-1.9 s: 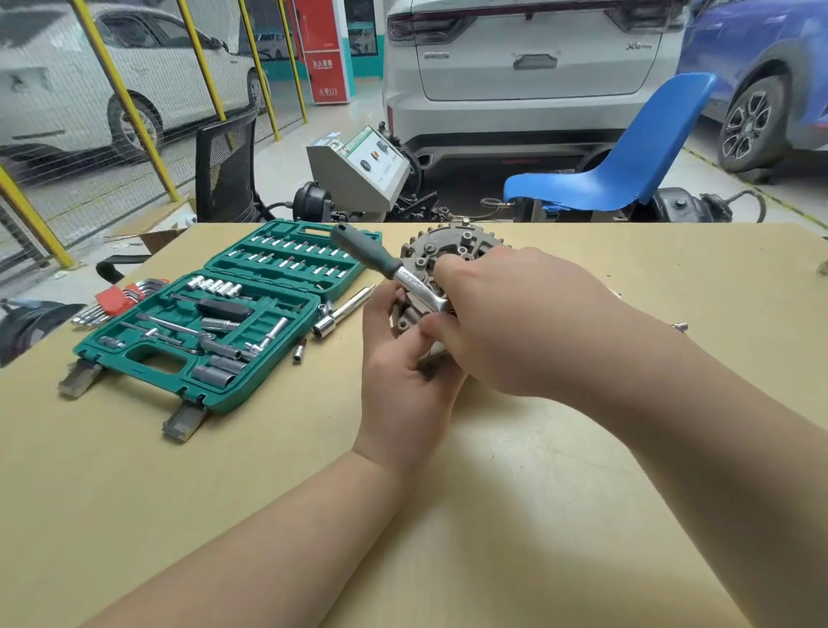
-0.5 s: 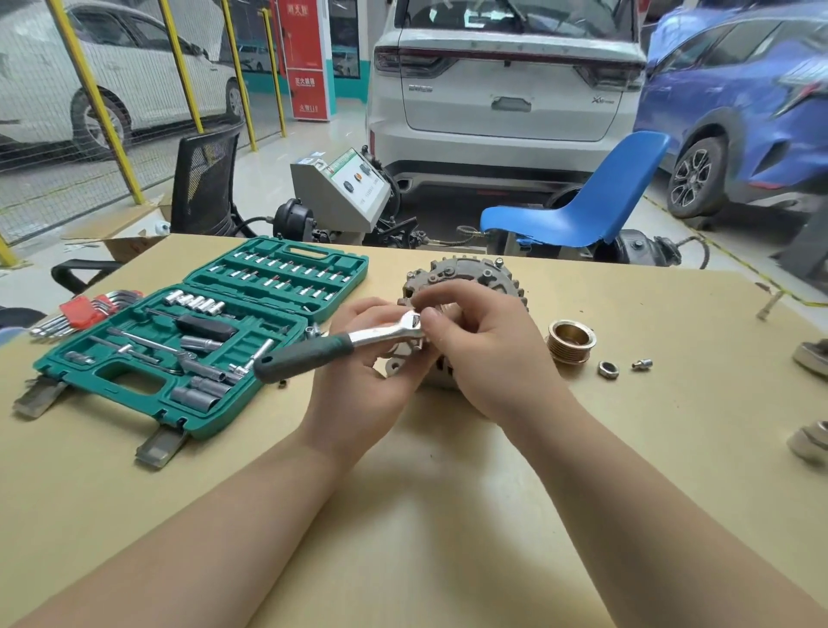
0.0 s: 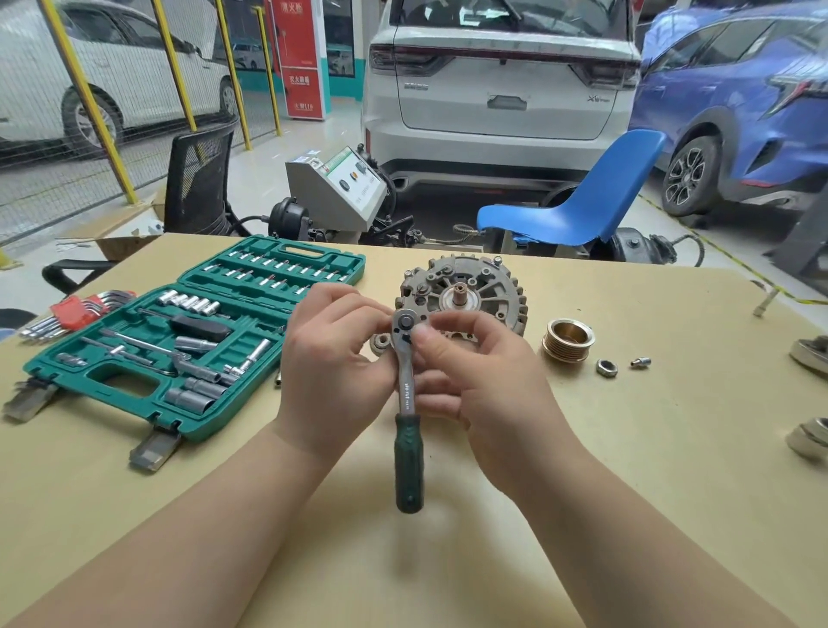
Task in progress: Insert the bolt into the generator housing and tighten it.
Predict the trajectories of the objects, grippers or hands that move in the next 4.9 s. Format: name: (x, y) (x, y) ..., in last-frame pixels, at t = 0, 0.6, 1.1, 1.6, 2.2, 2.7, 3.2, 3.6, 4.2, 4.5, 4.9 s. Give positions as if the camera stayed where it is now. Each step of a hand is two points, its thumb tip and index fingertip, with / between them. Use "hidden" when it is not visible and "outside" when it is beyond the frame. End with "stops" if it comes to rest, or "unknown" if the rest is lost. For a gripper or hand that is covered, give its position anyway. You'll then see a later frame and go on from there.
ratchet wrench with dark green handle: (408, 412) (440, 340) (424, 337) (425, 355) (430, 420) (447, 412) (464, 388) (467, 387) (450, 398) (403, 411) (423, 404)
left hand: (386, 340)/(389, 326) (429, 346)/(425, 341) (427, 351)/(423, 342) (415, 354)/(411, 358) (412, 352)/(420, 346) (422, 353)/(419, 345) (417, 349)/(420, 342) (421, 347)/(426, 340) (420, 346)/(424, 340) (422, 350)/(416, 342) (424, 346)/(425, 338)
right hand: (413, 329)/(424, 323) (465, 348)/(438, 329) (463, 337)/(427, 321) (418, 356)/(419, 342) (411, 378)/(418, 329) (430, 395)/(432, 399) (441, 353)/(430, 383) (433, 351)/(416, 386) (428, 353)/(409, 394) (397, 360)/(373, 399) (411, 370)/(389, 397)

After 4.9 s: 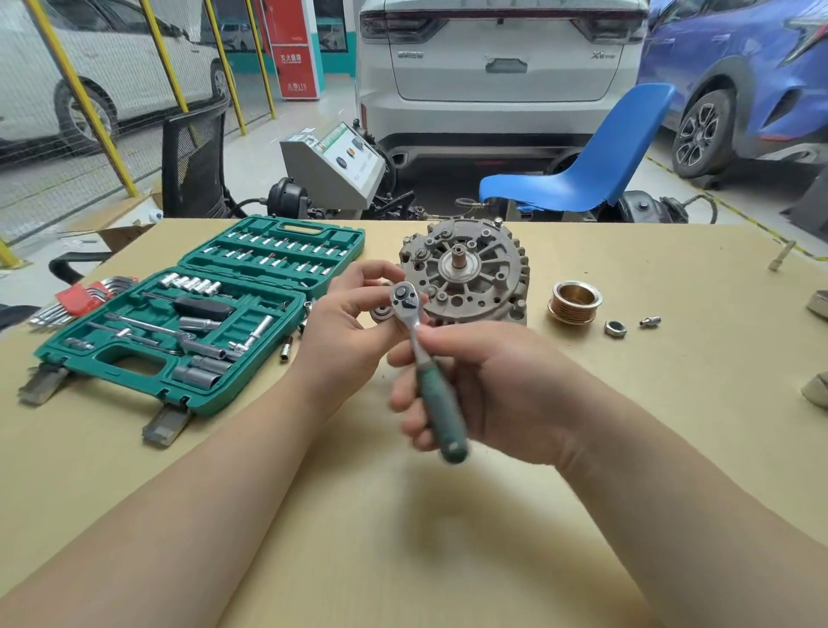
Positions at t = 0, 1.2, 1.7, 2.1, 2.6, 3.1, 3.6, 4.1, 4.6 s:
ratchet wrench with dark green handle: (426, 368) (441, 357) (468, 323) (425, 354) (405, 372) (388, 375) (389, 376) (391, 376) (406, 373)
left hand: (424, 311)/(425, 303) (422, 309)/(428, 301) (414, 308)/(417, 296) (410, 316)/(413, 302) (408, 319)/(410, 303) (411, 311)/(408, 302) (416, 314)/(415, 300) (411, 317)/(404, 301) (412, 315)/(410, 298)
right hand: (410, 333)/(390, 361) (431, 342)/(406, 353) (468, 297)/(443, 310) (419, 330)/(395, 325) (397, 355)/(390, 342) (381, 370)/(362, 378) (383, 369)/(365, 385) (385, 366)/(367, 384) (398, 362)/(385, 377)

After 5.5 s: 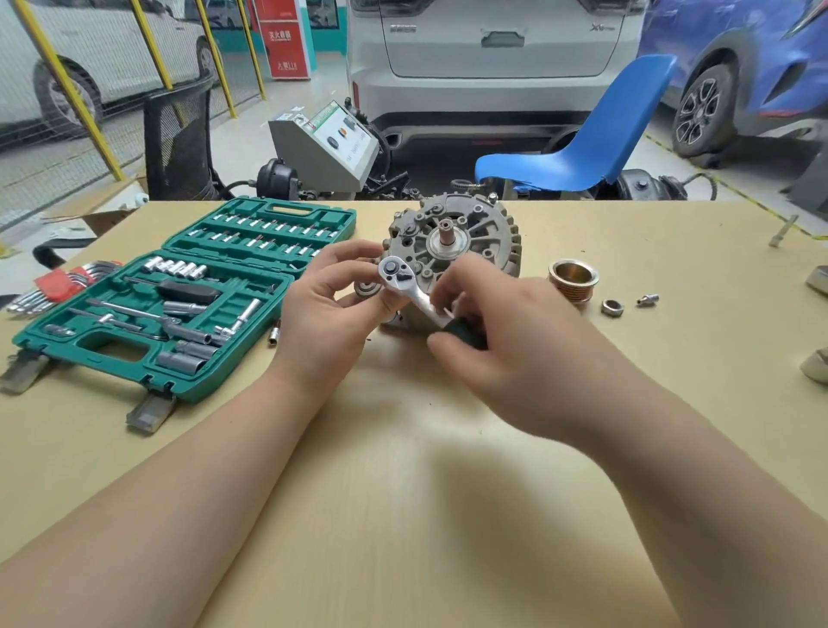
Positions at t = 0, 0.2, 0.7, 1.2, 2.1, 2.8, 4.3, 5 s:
ratchet wrench with dark green handle: (444, 320) (468, 276) (471, 276) (469, 282) (431, 337) (440, 290) (439, 286) (425, 324)
right hand: (437, 333)/(442, 313) (473, 290)/(472, 257) (475, 289)/(469, 266) (473, 296)/(457, 271) (415, 350)/(433, 333) (461, 294)/(450, 291) (456, 296)/(448, 294) (414, 329)/(419, 325)

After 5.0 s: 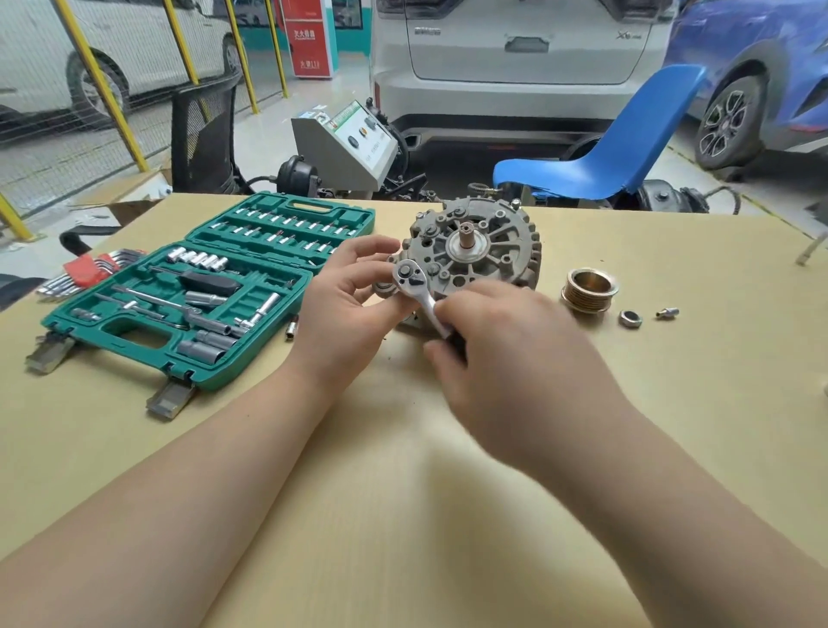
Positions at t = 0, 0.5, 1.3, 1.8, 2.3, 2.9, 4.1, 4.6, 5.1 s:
ratchet wrench with dark green handle: (442, 326) (447, 309) (427, 286) (417, 285) (411, 291) (423, 299) (439, 278) (423, 273) (424, 271)
right hand: (433, 330)/(438, 327) (452, 314)/(451, 317) (458, 314)/(438, 305) (436, 321)/(413, 311) (415, 335)/(422, 327) (430, 315)/(439, 314) (464, 271)/(454, 271) (444, 273)/(447, 268) (443, 268)/(436, 262)

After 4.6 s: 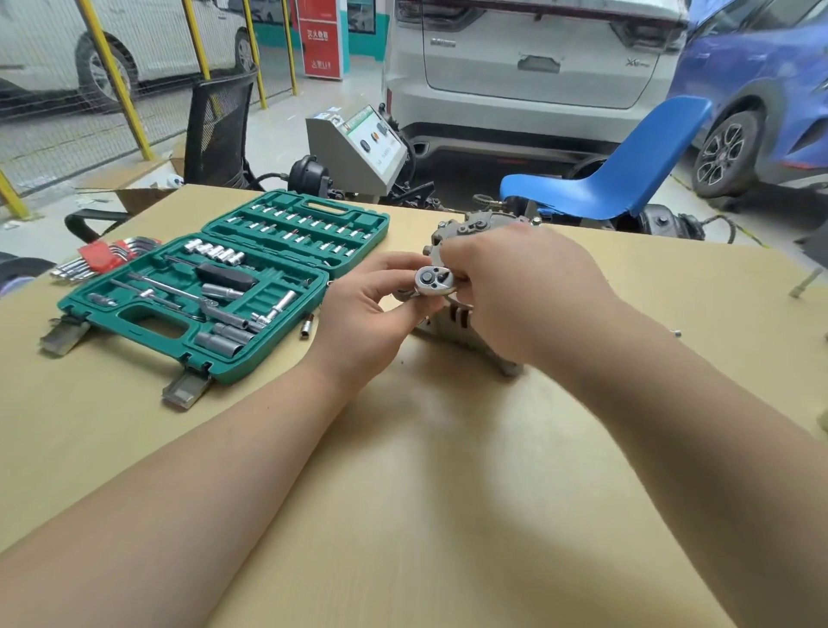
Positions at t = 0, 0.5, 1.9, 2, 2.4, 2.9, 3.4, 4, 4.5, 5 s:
ratchet wrench with dark green handle: (446, 281) (447, 279) (435, 281) (440, 274) (427, 285) (419, 275) (417, 278) (423, 276) (483, 337) (474, 338)
left hand: (436, 296)/(439, 275) (444, 297)/(443, 276) (440, 292)/(442, 270) (439, 290)/(441, 266) (434, 296)/(439, 274) (436, 288)/(439, 273) (433, 291)/(436, 278) (435, 293)/(435, 283) (428, 297)/(431, 292) (432, 296)/(432, 291)
right hand: (468, 283)/(474, 279) (467, 278)/(462, 272) (451, 281)/(451, 273) (460, 268)/(456, 262) (448, 284)/(466, 289) (439, 278)/(437, 276) (439, 274)/(428, 269) (438, 272)/(423, 259) (428, 274)/(428, 267) (423, 278)/(423, 263)

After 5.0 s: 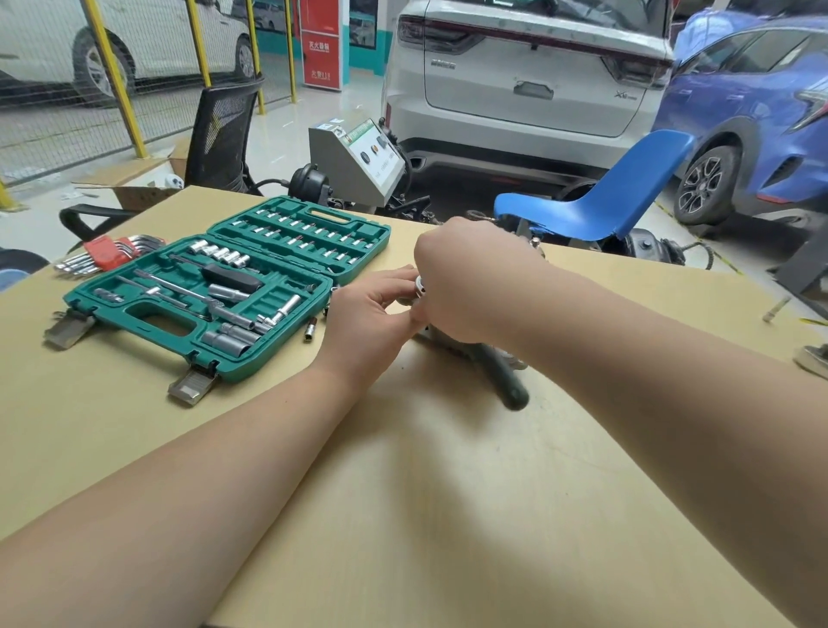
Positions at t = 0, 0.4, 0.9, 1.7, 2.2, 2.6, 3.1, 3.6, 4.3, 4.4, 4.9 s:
ratchet wrench with dark green handle: (474, 347) (469, 347) (484, 350) (469, 347) (421, 285) (425, 286) (429, 284) (426, 285) (467, 343) (480, 339) (425, 286)

